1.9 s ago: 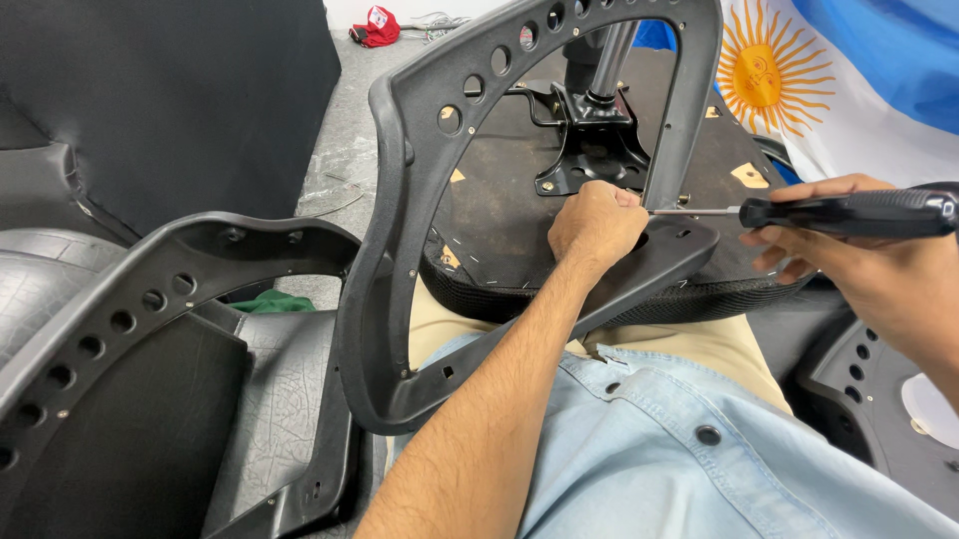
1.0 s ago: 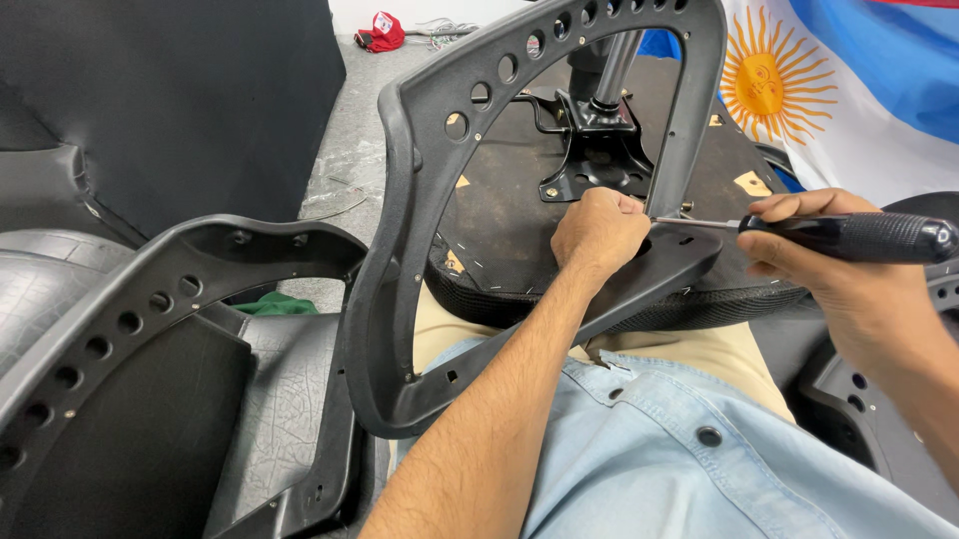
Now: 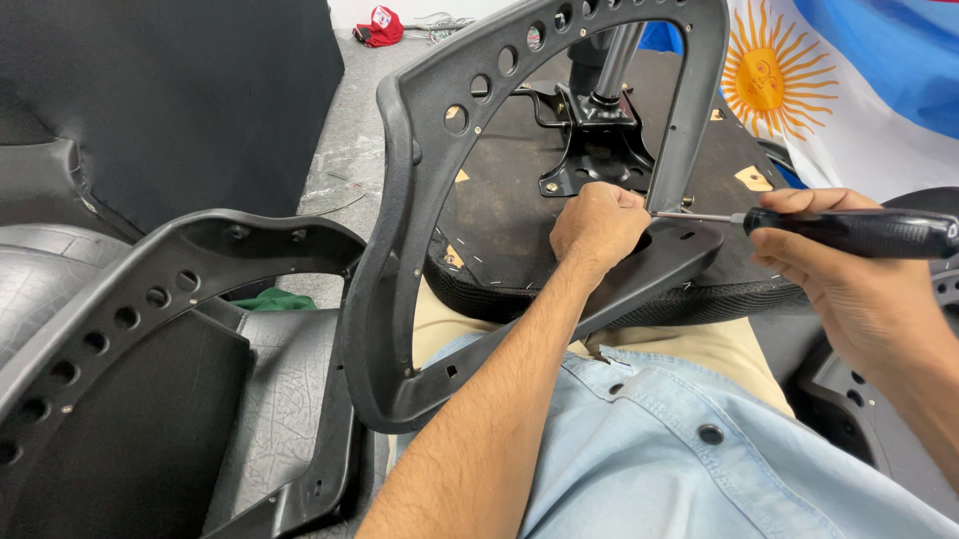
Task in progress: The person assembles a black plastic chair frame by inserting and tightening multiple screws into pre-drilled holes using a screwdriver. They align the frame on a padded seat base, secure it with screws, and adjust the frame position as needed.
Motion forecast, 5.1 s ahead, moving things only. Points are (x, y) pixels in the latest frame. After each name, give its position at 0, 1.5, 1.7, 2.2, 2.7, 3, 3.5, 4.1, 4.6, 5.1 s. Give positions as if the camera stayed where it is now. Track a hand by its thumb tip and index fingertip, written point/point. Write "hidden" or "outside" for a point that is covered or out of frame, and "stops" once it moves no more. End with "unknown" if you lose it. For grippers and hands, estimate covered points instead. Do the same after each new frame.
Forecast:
black-handled screwdriver: (817, 228) (796, 245) (796, 251) (797, 249) (787, 242) (787, 240) (792, 255) (927, 237) (718, 210) (764, 180)
right hand: (764, 236)/(778, 210) (747, 256)/(752, 221) (740, 260)/(748, 223) (740, 257)/(750, 230) (727, 245)/(755, 228) (733, 249)/(744, 215) (727, 253)/(745, 228) (935, 129)/(917, 142) (718, 198)/(722, 175) (731, 197)/(725, 189)

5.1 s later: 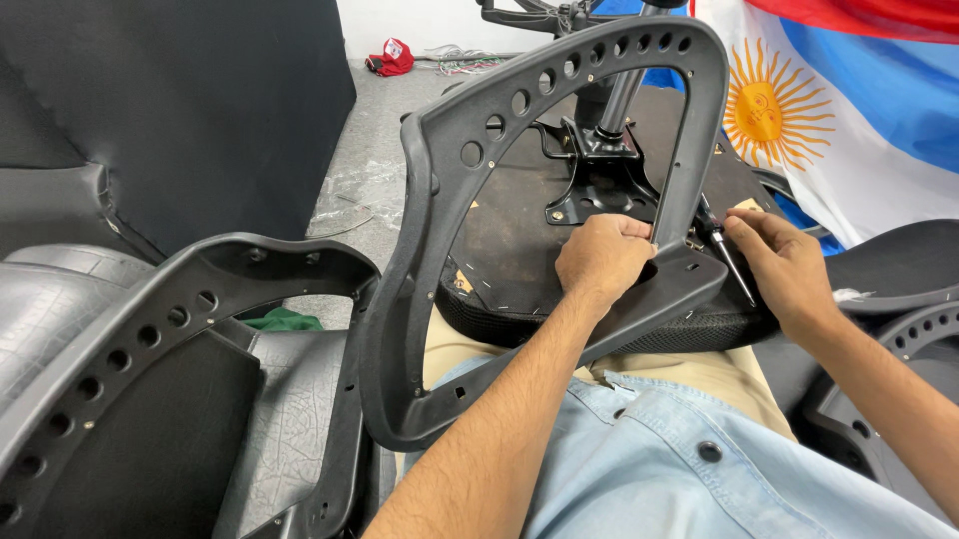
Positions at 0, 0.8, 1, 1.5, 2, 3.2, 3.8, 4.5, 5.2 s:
black plastic armrest frame: (448, 190) (459, 197) (463, 193) (521, 172) (722, 113) outside outside (943, 208) (808, 195)
left hand: (650, 251)/(650, 239) (687, 247)/(657, 242) (694, 238)/(664, 236) (796, 210)/(756, 216) (716, 335)/(665, 250) outside (743, 217)/(712, 179) (682, 263)/(639, 210) (678, 263)/(636, 208)
right hand: (732, 225)/(726, 217) (739, 292)/(723, 268) (729, 301)/(720, 291) (700, 309)/(676, 301) (754, 252)/(716, 261) (881, 237)/(931, 178) (903, 240)/(895, 231) (902, 244)/(893, 234) (796, 228)/(784, 225)

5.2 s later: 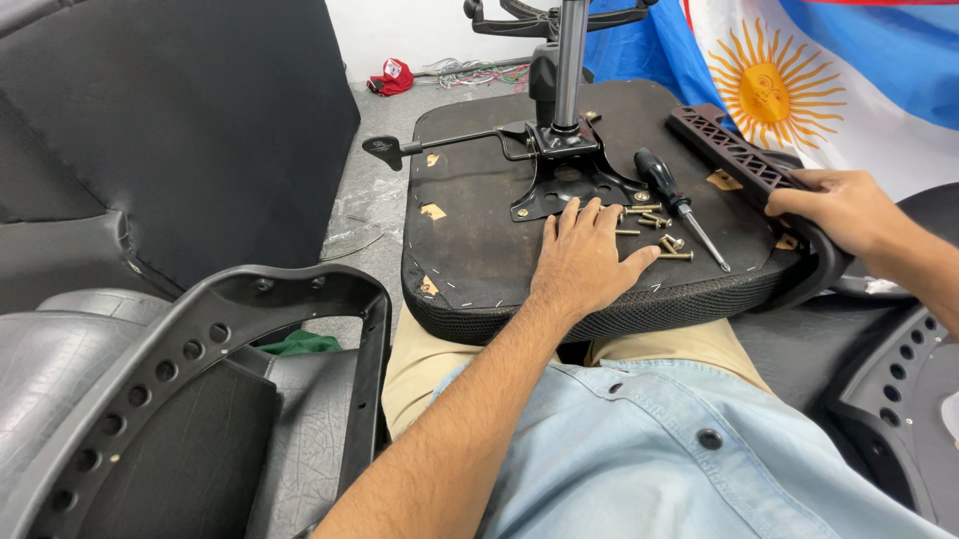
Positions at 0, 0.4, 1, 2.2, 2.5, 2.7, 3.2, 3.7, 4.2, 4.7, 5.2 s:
black plastic armrest frame: (757, 177) (749, 179) (755, 183) (755, 183) (755, 183) (755, 183) (746, 150) (758, 154) (775, 177) (764, 184) (762, 182)
black-handled screwdriver: (677, 204) (677, 204) (677, 204) (681, 202) (777, 155) (854, 178) (873, 205) (897, 211) (872, 194) (850, 186) (849, 226)
metal screw: hidden hidden hidden (666, 199) (677, 204) (753, 164) (775, 182) (795, 198) (798, 211) hidden hidden
left hand: (652, 254)/(609, 203) (652, 254)/(609, 200) (685, 260)/(688, 239) (665, 211)/(671, 192) (681, 211)/(673, 204) (757, 168)/(748, 162) (786, 192)/(781, 191) (806, 213)/(792, 190) (835, 269)/(765, 207) (788, 309)/(755, 219) (746, 275)/(750, 221)
right hand: (775, 207)/(766, 204) (759, 213)/(785, 193) (789, 208)/(808, 178) (672, 194)/(681, 192) (777, 128)/(762, 146) (828, 169)/(822, 194) (794, 247)/(821, 229) (842, 206)/(841, 212) (806, 199)/(827, 223) (799, 210)/(830, 218) (792, 273)/(827, 210)

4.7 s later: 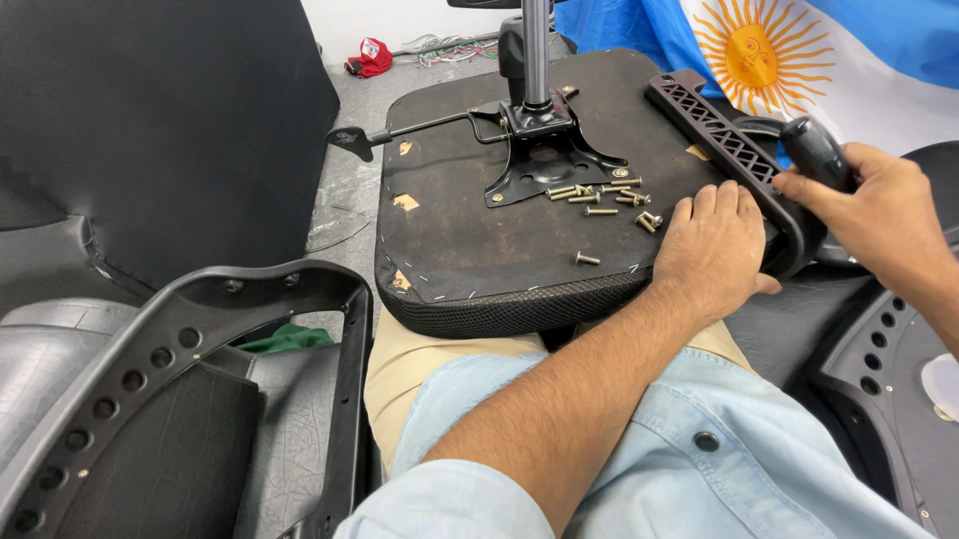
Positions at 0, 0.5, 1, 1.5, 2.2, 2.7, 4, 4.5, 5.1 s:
black plastic armrest frame: (742, 160) (739, 159) (791, 145) (787, 146) (744, 147) (733, 144) stops
black-handled screwdriver: (824, 165) (819, 210) (884, 169) (882, 162) (837, 208) (828, 187) (819, 175) (829, 178) (835, 177)
left hand: (770, 290)/(736, 197) (728, 256)/(731, 199) (727, 264)/(743, 210) (758, 259)/(761, 203) (737, 264)/(753, 165) (742, 264)/(772, 167) (728, 264)/(761, 178) stops
right hand: (782, 184)/(815, 192) (775, 251)/(811, 183) (834, 202)/(843, 166) (823, 207)/(827, 176) (797, 238)/(806, 202) (792, 207)/(806, 193) (787, 186)/(789, 183) stops

